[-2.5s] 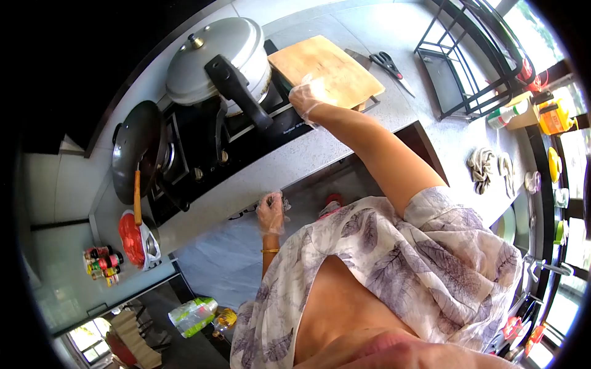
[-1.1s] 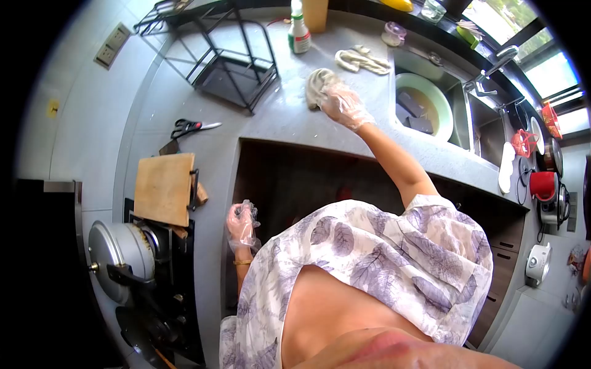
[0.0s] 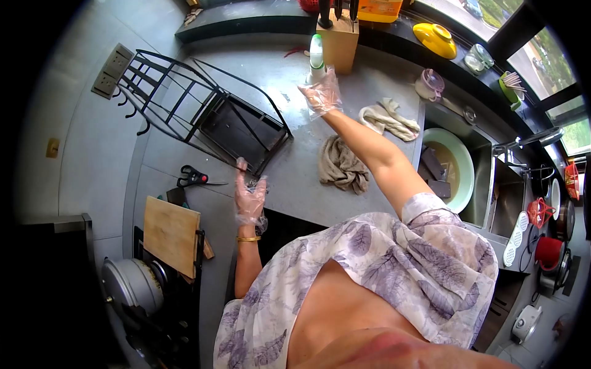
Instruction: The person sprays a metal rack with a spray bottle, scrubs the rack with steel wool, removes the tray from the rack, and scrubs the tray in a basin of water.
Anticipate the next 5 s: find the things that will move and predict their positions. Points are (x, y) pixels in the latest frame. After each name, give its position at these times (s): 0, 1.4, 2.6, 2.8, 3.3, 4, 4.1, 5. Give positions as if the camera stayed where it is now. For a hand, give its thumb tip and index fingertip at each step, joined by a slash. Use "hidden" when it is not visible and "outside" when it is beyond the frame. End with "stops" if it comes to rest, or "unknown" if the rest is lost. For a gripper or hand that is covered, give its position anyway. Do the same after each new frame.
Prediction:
steel wool scrubber: (253, 187) hidden (407, 182) (417, 175) (376, 139) (364, 138) stops
green and white spray bottle: (318, 66) (481, 258) (473, 259) (482, 253) stops
crumpled gray-brown cloth: (343, 165) (364, 155) (386, 110) stops
clear jar with pink lid and handle: (429, 85) (429, 85) (429, 85) (429, 85) (429, 85) (434, 108) (447, 115) (526, 142)
left hand: (262, 181)/(240, 161) (376, 170)/(357, 153) (418, 173)/(415, 170) (427, 168)/(423, 167) (385, 141)/(378, 137) (370, 136)/(367, 135) stops
right hand: (303, 85)/(325, 68) (469, 253)/(480, 245) (459, 252)/(467, 249) (450, 266)/(456, 268) (435, 163)/(437, 150) (422, 118)/(419, 122) (434, 126)/(429, 130) (518, 144)/(512, 144)

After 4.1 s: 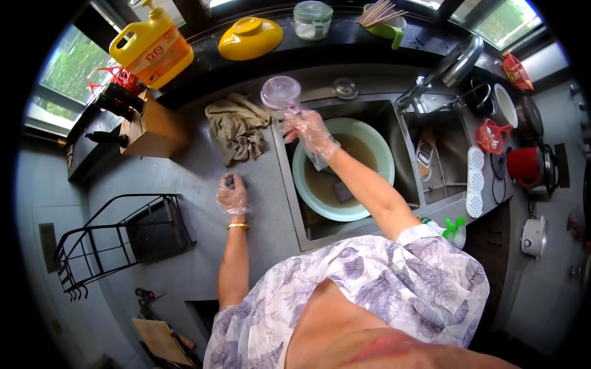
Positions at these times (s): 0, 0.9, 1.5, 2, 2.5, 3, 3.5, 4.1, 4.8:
steel wool scrubber: (230, 182) (231, 179) (231, 179) (251, 116) (256, 121) (261, 126) (267, 132) (232, 274) (207, 316)
black metal rack with tray: (126, 240) (126, 240) (126, 240) (126, 240) (126, 240) (126, 240) (126, 240) (126, 240) (144, 241)
clear jar with pink lid and handle: (281, 96) (430, 40) (379, 81) (363, 60) (372, 46) (341, 16) (332, 7) (299, 36) (299, 36)
clear jar with pale green lid: (312, 20) (312, 20) (312, 20) (312, 20) (311, 10) (290, 1) stops
left hand: (234, 175)/(233, 175) (236, 173)/(232, 173) (235, 172)/(232, 172) (262, 108)/(258, 105) (326, 22)/(303, 26) (289, 15)/(276, 16) (273, 113)/(271, 111) (224, 265)/(227, 263) (195, 309)/(199, 308)
right hand: (288, 116)/(288, 123) (423, 51)/(415, 58) (387, 96)/(383, 100) (371, 80)/(370, 87) (371, 74)/(370, 80) (336, 35)/(338, 45) (326, 18)/(322, 26) (179, 238)/(172, 215) (111, 275)/(98, 244)

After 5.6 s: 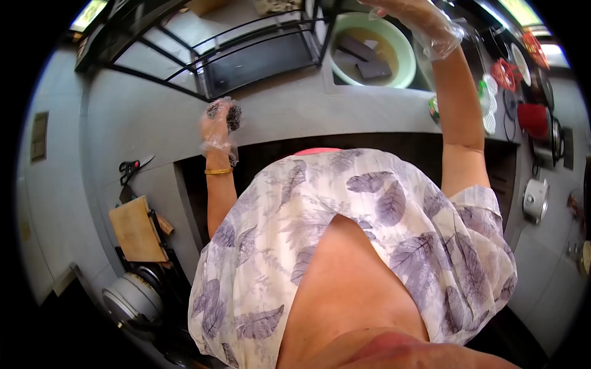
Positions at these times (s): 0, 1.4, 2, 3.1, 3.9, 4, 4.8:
steel wool scrubber: (229, 115) (235, 134) (102, 156) (69, 104) (74, 93) (73, 91) (125, 16)
green and white spray bottle: (443, 108) (405, 91) hidden hidden hidden hidden outside
black metal rack with tray: (231, 42) (167, 63) stops
left hand: (226, 101)/(224, 100) (239, 134)/(236, 130) (84, 165)/(95, 150) (72, 102)/(67, 94) (78, 85)/(74, 83) (76, 83)/(72, 78) (127, 13)/outside
right hand: outside (398, 84)/(403, 72) unknown

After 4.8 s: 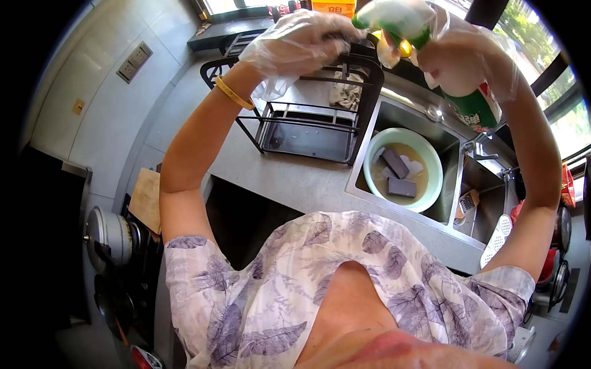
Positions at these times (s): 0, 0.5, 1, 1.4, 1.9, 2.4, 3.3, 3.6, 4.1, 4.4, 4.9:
steel wool scrubber: (334, 39) (266, 50) (211, 69) (180, 84) (195, 81) (196, 83) (205, 88) (205, 89) (214, 120) (245, 156) (295, 171)
green and white spray bottle: (451, 76) (431, 92) (394, 107) (330, 102) (288, 109) (301, 49) (461, 142) (438, 168) (403, 186) (361, 178) (457, 250)
black metal rack with tray: (300, 97) (300, 97) (300, 97) (283, 113) (284, 105) (292, 96) (299, 93) (303, 105) (311, 125) stops
left hand: (342, 41)/(352, 34) (274, 47)/(289, 36) (161, 58)/(171, 50) (178, 89)/(171, 81) (193, 84)/(194, 74) (206, 77)/(200, 67) (219, 81)/(209, 72) (219, 80)/(210, 75) (214, 112)/(208, 110) (239, 147)/(236, 146) (288, 165)/(298, 163)
right hand: (411, 63)/(410, 63) (407, 68)/(402, 68) (348, 94)/(340, 88) (294, 87)/(288, 76) (244, 99)/(256, 98) (238, 42)/(235, 37) (442, 127)/(433, 113) (424, 149)/(417, 136) (394, 179)/(386, 164) (353, 175)/(347, 163) (461, 242)/(473, 233)

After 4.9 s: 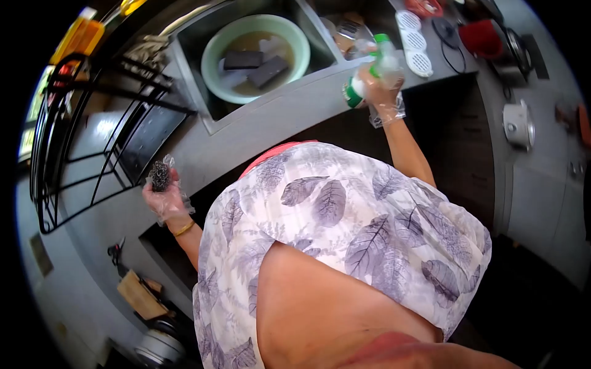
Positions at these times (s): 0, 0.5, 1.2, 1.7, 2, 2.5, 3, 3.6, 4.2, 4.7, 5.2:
steel wool scrubber: (160, 175) (163, 149) hidden hidden hidden hidden hidden hidden hidden (49, 264) hidden
green and white spray bottle: (368, 81) (388, 84) (382, 83) stops
black metal rack with tray: (103, 138) (103, 138) (103, 138) (77, 183) (76, 177) (75, 180) (76, 173) (75, 173) (68, 177) (69, 171) (72, 174)
left hand: (150, 179)/(155, 167) (163, 158)/(156, 146) unknown
right hand: (366, 69)/(371, 50) (389, 65)/(402, 61) (252, 101)/(248, 88) (54, 144)/(50, 142) (52, 146)/(56, 145) (51, 150)/(54, 147) (53, 146)/(56, 147) (55, 150)/(56, 150) (55, 155)/(55, 154) (51, 158)/(57, 153) (49, 155)/(52, 151)

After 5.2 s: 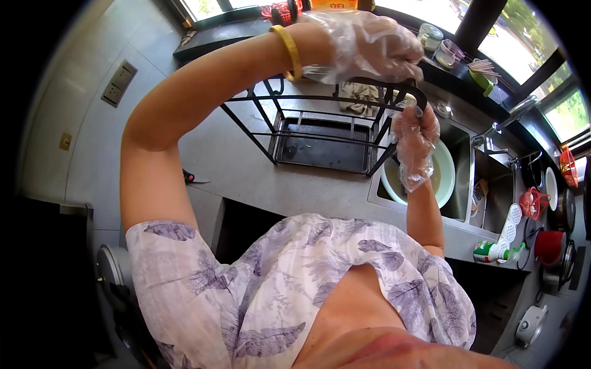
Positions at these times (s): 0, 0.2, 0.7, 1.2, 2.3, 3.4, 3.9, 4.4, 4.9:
black metal rack with tray: (323, 111) (331, 99) (320, 109) (331, 104) (327, 105) (308, 100) stops
left hand: (428, 67)/(405, 54) (308, 52)/(298, 52) (427, 61)/(422, 51) (384, 38)/(399, 35) outside/(339, 8) (240, 18)/(222, 34) (241, 31)/(226, 35) (233, 31)/(222, 36) (240, 12)/(223, 31)
right hand: (405, 106)/(403, 106) (404, 108)/(404, 111) (409, 115)/(410, 109) (405, 112)/(405, 117) (395, 114)/(394, 109) (420, 110)/(422, 103) (419, 101)/(419, 100) (414, 108)/(412, 104) (413, 106)/(410, 104)

